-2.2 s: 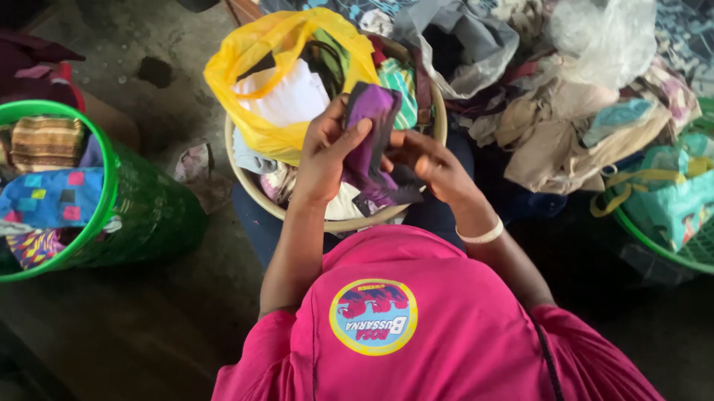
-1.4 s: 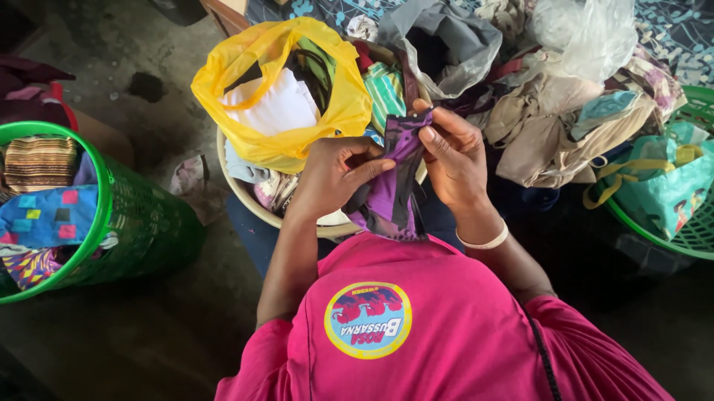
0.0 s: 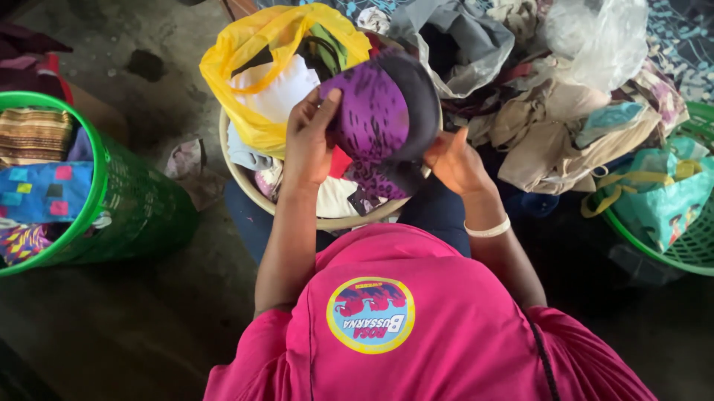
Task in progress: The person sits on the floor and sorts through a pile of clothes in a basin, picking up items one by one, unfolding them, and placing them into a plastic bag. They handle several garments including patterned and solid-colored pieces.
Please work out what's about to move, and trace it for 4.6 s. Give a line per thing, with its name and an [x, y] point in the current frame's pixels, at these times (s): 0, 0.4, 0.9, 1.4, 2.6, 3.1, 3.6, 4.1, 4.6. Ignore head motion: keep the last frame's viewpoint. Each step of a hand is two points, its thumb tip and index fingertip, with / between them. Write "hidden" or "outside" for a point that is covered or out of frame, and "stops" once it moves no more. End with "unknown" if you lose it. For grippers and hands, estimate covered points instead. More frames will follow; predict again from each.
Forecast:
purple and black leopard-print bra: [382, 120] [396, 122] [412, 135] [397, 144] [405, 116] [415, 103] [415, 88] [386, 122] [362, 85]
left hand: [335, 95]/[342, 87] [374, 133]/[375, 109] [401, 140]/[382, 128] [390, 128]/[377, 124] [389, 137]/[378, 111] [405, 152]/[394, 139] [391, 154]/[387, 137] [377, 129]/[377, 119] [375, 137]/[359, 103]
right hand: [464, 126]/[420, 138] [417, 142]/[422, 125] [444, 121]/[466, 104] [400, 177]/[428, 105] [435, 144]/[443, 133] [466, 130]/[463, 90] [426, 133]/[438, 126] [395, 161]/[400, 155] [404, 155]/[419, 114]

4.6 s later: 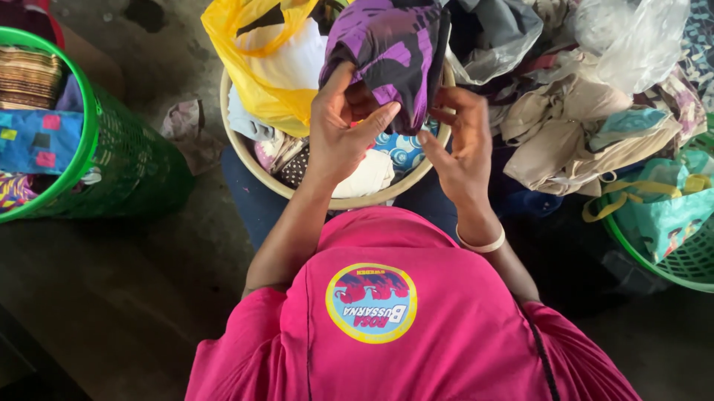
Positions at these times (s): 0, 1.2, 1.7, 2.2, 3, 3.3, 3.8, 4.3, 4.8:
purple and black leopard-print bra: [387, 53] [379, 71] [384, 72] [387, 86] [408, 151] [412, 138] [395, 134] [386, 122] [401, 143]
left hand: [394, 113]/[383, 73] [396, 114]/[369, 38] [397, 118]/[373, 42] [380, 100]/[365, 43] [392, 137]/[371, 104] [400, 152]/[408, 129] [386, 104]/[383, 114] [351, 88]/[371, 98] [386, 132]/[392, 145]
right hand: [420, 137]/[443, 94] [416, 137]/[428, 121] [419, 145]/[429, 104] [416, 149]/[433, 119] [439, 141]/[444, 112] [432, 146]/[441, 107] [430, 138]/[446, 112] [396, 149]/[407, 142] [379, 159]/[427, 103]

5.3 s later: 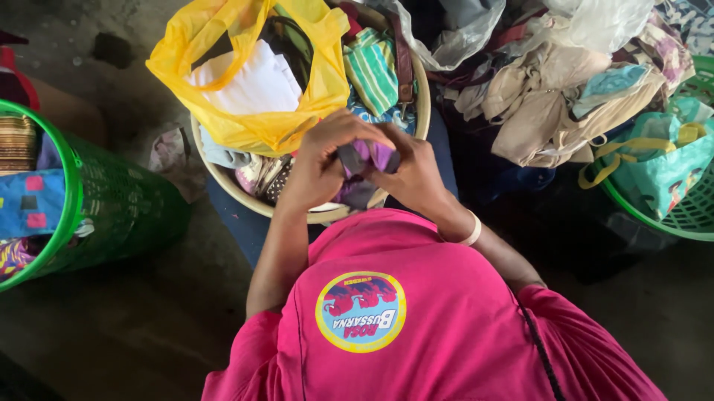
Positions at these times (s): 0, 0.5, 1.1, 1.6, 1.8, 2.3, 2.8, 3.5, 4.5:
purple and black leopard-print bra: [366, 165] [385, 158] [365, 154] [384, 136] [381, 134] [399, 119] [425, 74] stops
grey translucent plastic bag: [448, 30] [448, 30] [448, 30] [448, 30] [448, 30] [448, 30] outside [460, 15] outside
left hand: [372, 141]/[389, 143] [370, 167]/[371, 150] [348, 113]/[353, 129] [375, 137]/[370, 115] [368, 143]/[353, 93] [385, 131]/[375, 82] outside [482, 30]/[451, 52] outside
right hand: [357, 173]/[364, 134] [391, 134]/[388, 114] [371, 159]/[372, 135] [391, 141]/[401, 121] [382, 140]/[399, 116] [392, 124]/[417, 74] outside [452, 40]/[479, 1] outside

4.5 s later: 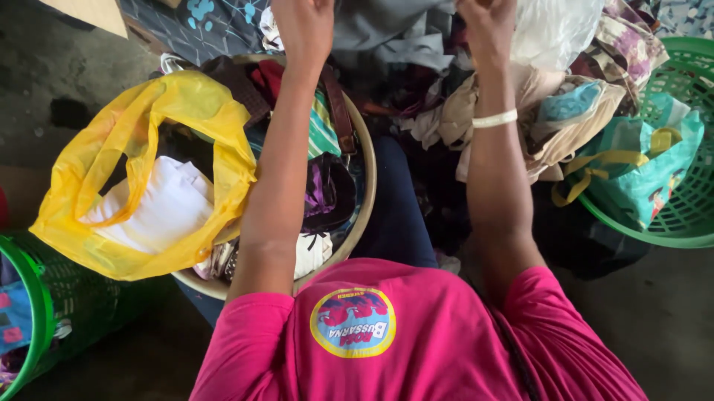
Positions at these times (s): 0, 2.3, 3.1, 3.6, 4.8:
purple and black leopard-print bra: [328, 192] [328, 192] [328, 192] [328, 192] [301, 193]
grey translucent plastic bag: [393, 31] [402, 51] [383, 93] [492, 104] [388, 119]
left hand: [333, 14]/outside [356, 110]/[329, 13] [337, 155]/[349, 143] [276, 62]/[271, 57] [331, 115]/[325, 99]
right hand: outside [446, 49]/[453, 57] [458, 104]/[475, 79] [500, 95]/[538, 74] [330, 206]/[305, 183]

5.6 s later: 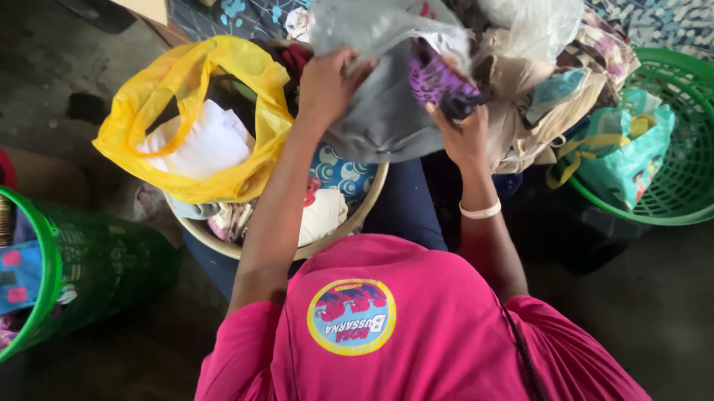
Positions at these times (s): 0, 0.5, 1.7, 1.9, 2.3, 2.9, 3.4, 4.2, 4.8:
purple and black leopard-print bra: [442, 84] [430, 68] [299, 55] stops
grey translucent plastic bag: [385, 84] [394, 70] [403, 48] [395, 49] [366, 61] [361, 53] [344, 67] [330, 113] [296, 76]
left hand: [374, 64]/[348, 68] [332, 42]/[344, 57] [326, 22]/[337, 44] [311, 17]/[325, 44] [326, 77]/[333, 95] [293, 76]/[303, 73] [233, 68]/[241, 57] [298, 163]/[275, 122] [313, 112]/[288, 64]
right hand: [428, 105]/[443, 78] [430, 99]/[443, 60] [396, 69]/[389, 61] [442, 49]/[468, 30] [422, 42]/[421, 33] outside [437, 23]/outside [313, 21]/[318, 5] [328, 95]/[335, 46]

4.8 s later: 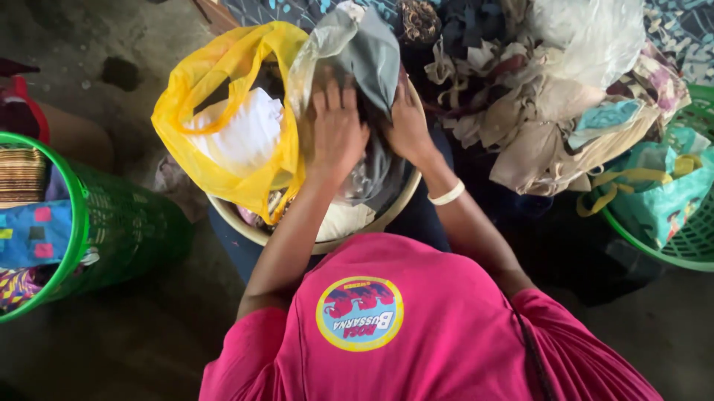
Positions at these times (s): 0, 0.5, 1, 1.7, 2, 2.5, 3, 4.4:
grey translucent plastic bag: [351, 89] [343, 74] [356, 72] [316, 93] [312, 95] [365, 72] [362, 82] [376, 82]
left hand: [359, 125]/[346, 77] [321, 68]/[318, 41] [329, 71]/[331, 37] [308, 116]/[270, 79] [314, 110]/[280, 60] [341, 92]/[346, 50] [352, 93]/[360, 72] [374, 138]/[376, 108]
right hand: [378, 112]/[395, 68] [386, 74]/[383, 49] [388, 74]/[410, 31] [330, 120]/[320, 66] [338, 112]/[333, 81] [442, 26]/[444, 19] [407, 76]/[445, 37] [388, 152]/[399, 122]

